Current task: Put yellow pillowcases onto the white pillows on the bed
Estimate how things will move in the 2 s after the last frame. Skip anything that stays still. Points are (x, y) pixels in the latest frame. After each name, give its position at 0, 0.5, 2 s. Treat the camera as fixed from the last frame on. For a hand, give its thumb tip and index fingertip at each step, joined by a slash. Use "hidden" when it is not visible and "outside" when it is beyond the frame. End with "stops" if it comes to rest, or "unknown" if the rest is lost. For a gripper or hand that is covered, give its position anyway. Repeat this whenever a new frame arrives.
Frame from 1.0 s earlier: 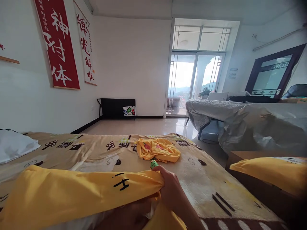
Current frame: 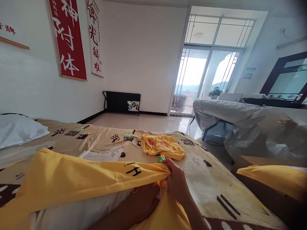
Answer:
left hand: (157, 199)/(160, 195) (157, 198)/(162, 181) (169, 201)/(175, 186)
right hand: (168, 178)/(161, 169) (169, 179)/(162, 175) (167, 181)/(163, 178)

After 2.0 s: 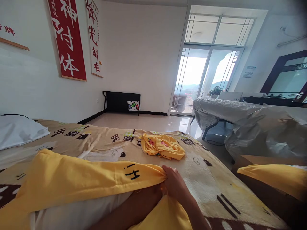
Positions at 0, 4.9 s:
yellow printed pillowcase: (101, 184) outside
white pillow: (79, 211) outside
right hand: (167, 180)/(163, 178) (181, 128)/(176, 127)

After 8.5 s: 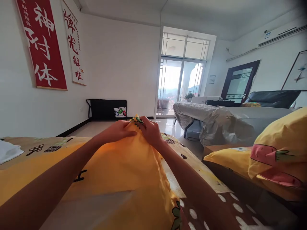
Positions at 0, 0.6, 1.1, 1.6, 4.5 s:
yellow printed pillowcase: (103, 182) (110, 183) (108, 176) (97, 191) (88, 188)
white pillow: (96, 206) (102, 199) (96, 179) (79, 174) (89, 214)
left hand: (137, 131)/(135, 129) (139, 120)/(135, 121) (119, 117)/(116, 120) (111, 175)/(113, 167) (151, 207)/(155, 205)
right hand: (138, 122)/(138, 123) (152, 184)/(152, 186) (153, 189)/(150, 187) unknown

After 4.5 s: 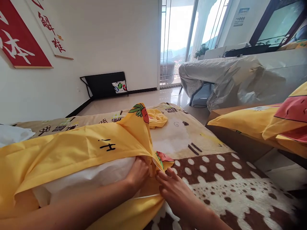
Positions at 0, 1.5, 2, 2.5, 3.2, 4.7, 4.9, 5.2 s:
yellow printed pillowcase: (82, 160) (88, 156) (90, 156) (92, 156) (94, 157) (93, 160) (95, 159) (97, 159)
white pillow: (86, 179) hidden hidden (99, 175) (101, 175) (103, 176) (105, 176) (107, 175)
right hand: (160, 194)/(160, 193) (165, 187)/(167, 193) (172, 185)/(172, 193) (184, 182)/(177, 190) (179, 180)/(179, 192) (181, 181)/(184, 195) (181, 178)/(185, 192) (182, 176)/(186, 189)

